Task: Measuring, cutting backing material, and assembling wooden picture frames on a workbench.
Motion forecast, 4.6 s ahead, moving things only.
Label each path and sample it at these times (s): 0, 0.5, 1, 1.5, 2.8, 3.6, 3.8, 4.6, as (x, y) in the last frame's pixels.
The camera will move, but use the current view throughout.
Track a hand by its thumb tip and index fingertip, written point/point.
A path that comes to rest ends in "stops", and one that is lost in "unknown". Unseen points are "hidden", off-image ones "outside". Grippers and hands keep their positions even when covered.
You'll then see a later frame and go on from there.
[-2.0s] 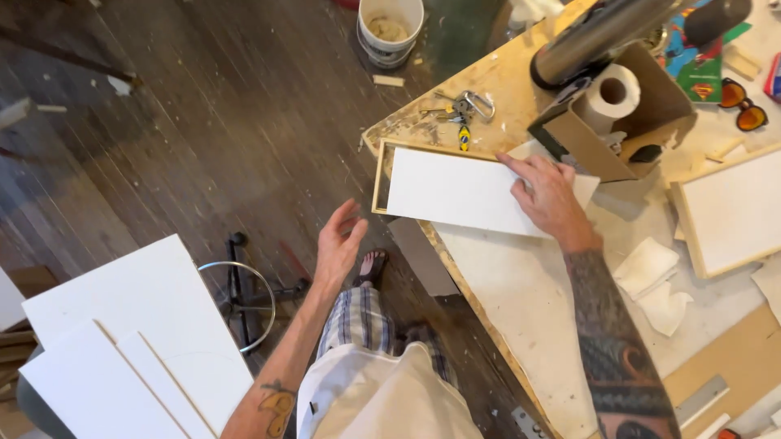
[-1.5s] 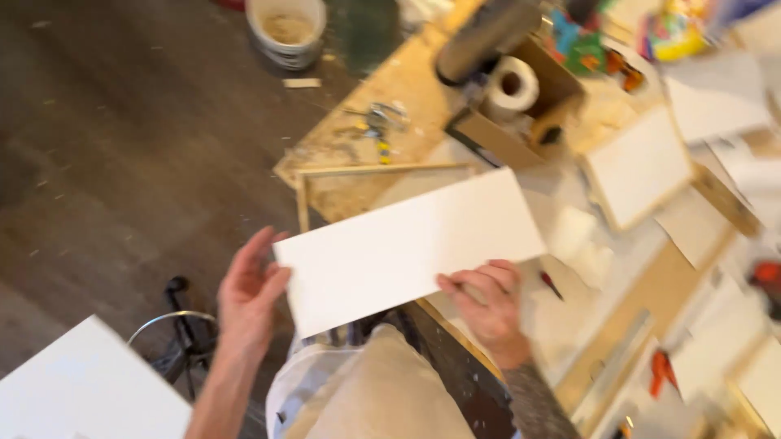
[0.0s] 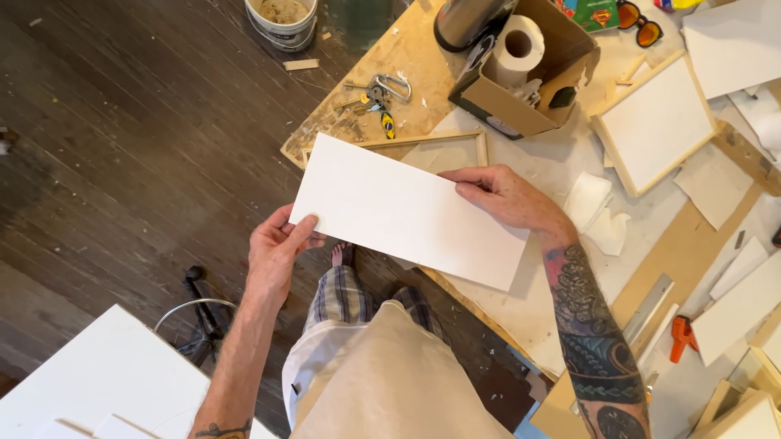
long white backing board: (411, 211) (420, 191) (397, 188) (396, 177) (398, 178) (422, 223) (482, 251) (667, 120)
long narrow wooden frame: (400, 159) (400, 159) (400, 159) (400, 159) (398, 178) (419, 223) (478, 251) (662, 120)
left hand: (313, 219)/(312, 202) (309, 224)/(301, 200) (320, 206)/(311, 189) (316, 204)/(300, 183) (327, 221)/(312, 207) (338, 237)/(324, 225) (397, 243)/(384, 229) (606, 140)/(583, 132)
right hand: (459, 187)/(439, 174) (458, 190)/(442, 178) (434, 218)/(424, 209) (440, 206)/(433, 193) (454, 190)/(487, 164) (517, 217)/(518, 218) (570, 260)/(569, 262) (738, 107)/(740, 125)

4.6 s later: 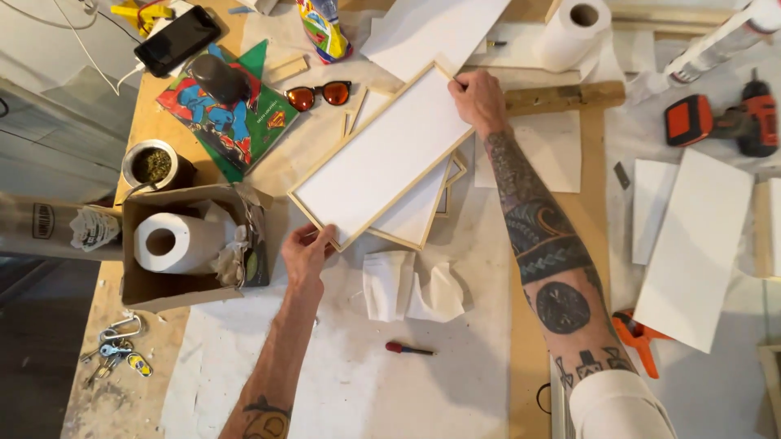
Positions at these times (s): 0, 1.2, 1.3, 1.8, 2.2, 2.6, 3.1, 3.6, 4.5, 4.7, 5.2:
long white backing board: (384, 156) (360, 199) stops
long narrow wooden frame: (384, 156) (362, 201) stops
thin white offcut strip: hidden outside outside outside outside (349, 382) hidden hidden hidden hidden hidden
left hand: (330, 226)/(317, 226) outside outside outside outside outside unknown
right hand: (452, 83)/(465, 100) outside outside outside outside outside unknown

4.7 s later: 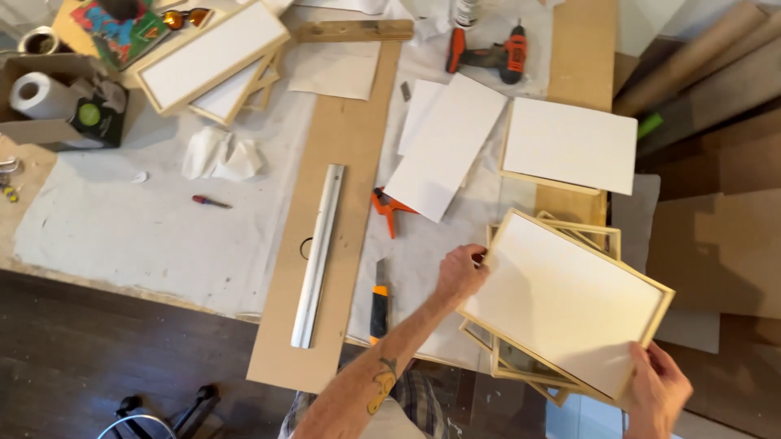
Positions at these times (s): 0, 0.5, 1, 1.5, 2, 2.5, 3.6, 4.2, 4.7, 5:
large wooden frame with white backing: (565, 305) (423, 300) (248, 139) (235, 52) (232, 63) stops
left hand: (480, 266)/(486, 253) (333, 277)/(332, 271) (162, 131)/(163, 135) (164, 39)/(164, 41) (144, 31)/(133, 19) (200, 168)/(216, 176) (460, 250)/(456, 241) (494, 221)/(486, 217) (511, 161)/(497, 143) (510, 161)/(503, 140)
right hand: (630, 345)/(637, 339) (504, 318)/(511, 311) (292, 132)/(317, 130) (271, 41)/(289, 43) (269, 52)/(281, 49) (374, 247)/(369, 251) (657, 246)/(668, 248) (654, 223)/(658, 227) (602, 162)/(623, 166) (601, 164)/(616, 163)

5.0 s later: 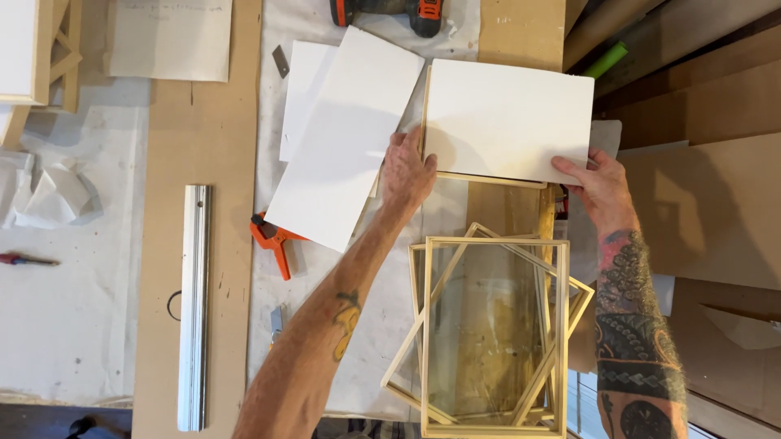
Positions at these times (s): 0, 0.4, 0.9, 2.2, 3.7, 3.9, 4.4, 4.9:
wide white backing board: (508, 122) (582, 87) (682, 101) (738, 196) (701, 336) (600, 220) (321, 127) (321, 127)
long white backing board: (345, 139) (350, 141) (176, 127) (318, 255) stops
small white backing board: hidden hidden (352, 129) (347, 31) (489, 129) (491, 126) (491, 126) (490, 117)
left hand: (432, 161)/(421, 130) (312, 177)/(276, 154) (118, 200)/(113, 190) (287, 9)/outside (477, 144)/(474, 88) (436, 194)/(444, 176) (384, 195)/(378, 169) (436, 128)/(422, 105)
right hand: (549, 157)/(569, 148) (628, 155)/(630, 153) (688, 194)/(679, 179) (737, 269)/(729, 234) (699, 263)/(683, 289) (701, 202)/(675, 214) (464, 108)/(485, 95) (545, 140)/(556, 133)

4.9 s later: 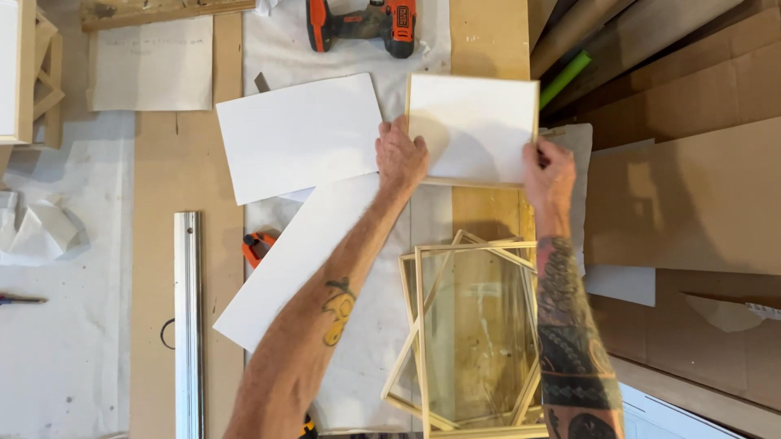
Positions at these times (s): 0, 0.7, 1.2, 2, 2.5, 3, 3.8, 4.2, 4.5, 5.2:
small white backing board: (471, 129) (26, 396) outside outside outside outside outside outside outside outside
small wooden frame: (471, 129) (59, 378) outside outside outside outside outside outside outside outside
left hand: (420, 142)/(405, 121) outside outside outside outside outside outside outside outside outside
right hand: (524, 147)/(534, 140) outside/(124, 404) outside outside outside outside outside outside outside outside

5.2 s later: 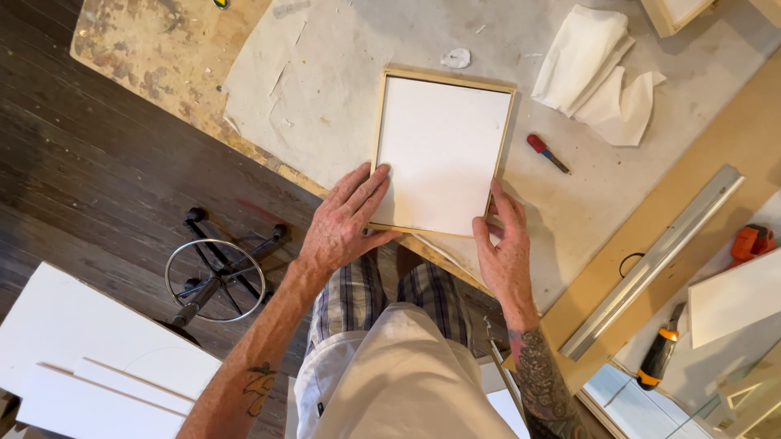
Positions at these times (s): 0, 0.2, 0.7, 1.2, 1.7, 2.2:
small white backing board: (439, 155) (439, 156) (440, 156) (439, 157) (543, 260) (591, 284)
small wooden frame: (439, 154) (439, 156) (439, 155) (432, 157) (424, 147) (424, 147)
left hand: (404, 231)/(393, 180) (404, 231)/(394, 180) (406, 230)/(395, 181) (407, 232)/(398, 182) (533, 265)/(505, 204) (564, 282)/(574, 240)
right hand: (477, 222)/(494, 185) (476, 221)/(494, 184) (472, 220)/(498, 182) (478, 217)/(505, 186) (584, 325)/(596, 310) (665, 377)/(699, 374)

